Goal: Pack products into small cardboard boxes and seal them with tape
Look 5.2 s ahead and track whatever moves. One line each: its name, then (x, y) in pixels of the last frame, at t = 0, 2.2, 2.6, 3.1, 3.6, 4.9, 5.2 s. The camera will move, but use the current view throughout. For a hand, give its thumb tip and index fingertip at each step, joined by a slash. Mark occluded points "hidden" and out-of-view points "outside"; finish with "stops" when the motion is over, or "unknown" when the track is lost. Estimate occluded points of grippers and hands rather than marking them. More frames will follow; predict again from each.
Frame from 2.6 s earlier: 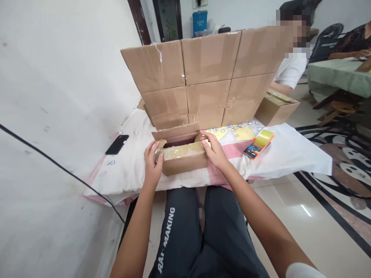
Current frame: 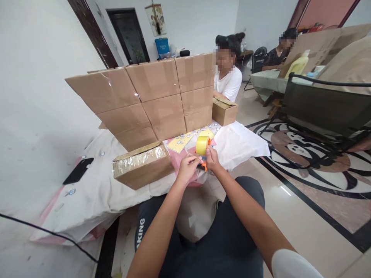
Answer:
orange and blue tape dispenser: (202, 151) hidden (208, 144) stops
strip of clear tape: hidden (183, 174) (181, 175) (169, 175) (159, 159) (143, 150) (145, 150)
left hand: (201, 158)/(203, 164) (182, 175)/(183, 187) (182, 174)/(181, 183) (174, 177)/(176, 181) (152, 174)/(153, 171) (149, 164)/(144, 154) (150, 164)/(146, 155)

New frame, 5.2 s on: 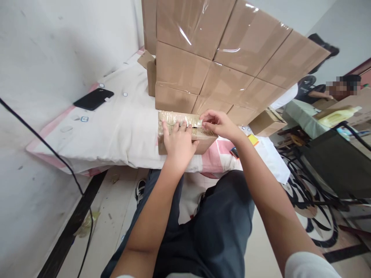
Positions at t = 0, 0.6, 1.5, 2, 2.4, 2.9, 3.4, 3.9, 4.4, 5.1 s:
taped small cardboard box: (185, 133) (185, 134) (187, 133) (188, 132) (196, 134) (194, 137) (192, 132) (194, 130) (196, 130) (191, 130)
left hand: (197, 139)/(194, 127) (197, 143)/(201, 132) (197, 144)/(201, 136) (198, 145)/(200, 138) (202, 148)/(205, 140) (201, 150)/(199, 143) (199, 145)/(200, 137) (202, 143)/(196, 136) (203, 142)/(198, 136) (201, 150)/(204, 140)
right hand: (203, 127)/(201, 121) (200, 128)/(196, 125) (196, 120)/(204, 117) (205, 148)/(206, 116) (209, 160)/(214, 129) (259, 134)/(257, 134) (259, 127)/(258, 129) (223, 141)/(222, 142) (210, 141)/(210, 141) (203, 146)/(208, 141)

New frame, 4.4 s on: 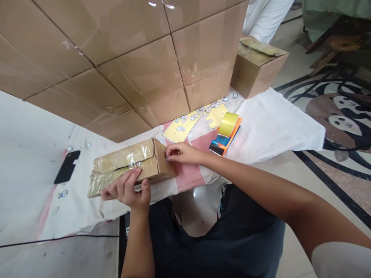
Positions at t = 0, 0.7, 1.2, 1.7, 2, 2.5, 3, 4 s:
taped small cardboard box: (132, 166) (123, 172) (123, 171) (123, 170) (123, 167) (289, 63) (298, 94) (268, 89)
left hand: (145, 179)/(140, 170) (160, 178)/(136, 183) (157, 177)/(136, 185) (156, 177)/(136, 185) (158, 176)/(134, 186) (297, 129)/(321, 113) (304, 123)/(309, 109) (216, 179)/(223, 173)
right hand: (167, 160)/(168, 159) (159, 173)/(162, 164) (159, 170)/(164, 164) (156, 173)/(163, 165) (155, 172)/(163, 164) (295, 122)/(309, 115) (305, 122)/(313, 117) (311, 95)/(309, 99)

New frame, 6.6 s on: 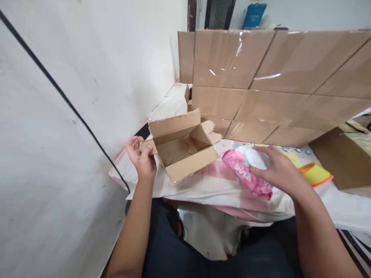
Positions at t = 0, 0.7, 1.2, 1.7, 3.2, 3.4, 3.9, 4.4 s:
small cardboard box: (183, 145) (221, 167) (219, 171) (221, 168) (223, 170) (223, 173) (228, 178) (228, 181)
pink wet wipes pack: (248, 168) (298, 123) (214, 166) (215, 168) (215, 172) stops
left hand: (151, 148)/(136, 140) (192, 145)/(186, 139) (192, 148)/(187, 141) (191, 149)/(187, 142) (197, 152)/(195, 145) (202, 153)/(202, 144) (204, 155)/(197, 140) (205, 156)/(199, 142)
right hand: (249, 167)/(251, 149) (302, 135)/(333, 105) (220, 175)/(210, 161) (217, 162)/(220, 166) (270, 162)/(259, 154) (271, 166)/(257, 154) (275, 171)/(261, 156) (277, 175)/(272, 166)

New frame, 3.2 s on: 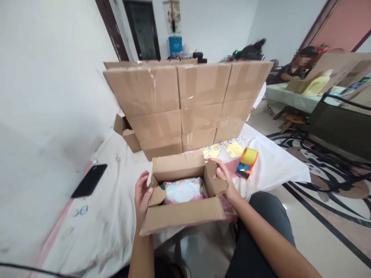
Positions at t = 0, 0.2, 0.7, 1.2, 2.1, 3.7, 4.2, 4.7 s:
orange and blue tape dispenser: (247, 163) (247, 163) (247, 163) (247, 163) (247, 163) (249, 167) (253, 177) (265, 188)
small cardboard box: (182, 193) (185, 195) (192, 197) (194, 201) (197, 206) (206, 200) (212, 211) (212, 211)
left hand: (150, 187)/(148, 179) (157, 185)/(156, 174) (162, 183)/(152, 169) (162, 185)/(154, 171) (169, 186)/(166, 187) (212, 207)/(209, 190) (242, 216)/(240, 202) (257, 217)/(258, 201)
right hand: (214, 167)/(207, 161) (216, 169)/(205, 161) (218, 175)/(207, 164) (221, 176)/(217, 169) (229, 194)/(220, 170) (244, 165)/(242, 162) (250, 175)/(247, 176) (264, 180)/(254, 174)

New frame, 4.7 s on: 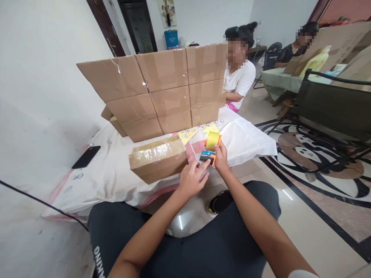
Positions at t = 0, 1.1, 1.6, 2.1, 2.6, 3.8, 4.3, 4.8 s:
orange and blue tape dispenser: (210, 148) (202, 157) (201, 158) (202, 159) (204, 156) (205, 154) (195, 157) (211, 148)
left hand: (206, 173)/(209, 161) (201, 171)/(204, 168) (200, 173)/(201, 174) (201, 172)/(198, 170) (199, 170)/(195, 166) (198, 169)/(197, 165) (190, 166)/(193, 172) (208, 176)/(210, 182)
right hand: (215, 144)/(210, 142) (207, 150)/(202, 154) (206, 152)/(200, 156) (207, 152)/(203, 158) (210, 151)/(206, 156) (209, 155)/(203, 153) (197, 163)/(196, 166) (218, 145)/(210, 147)

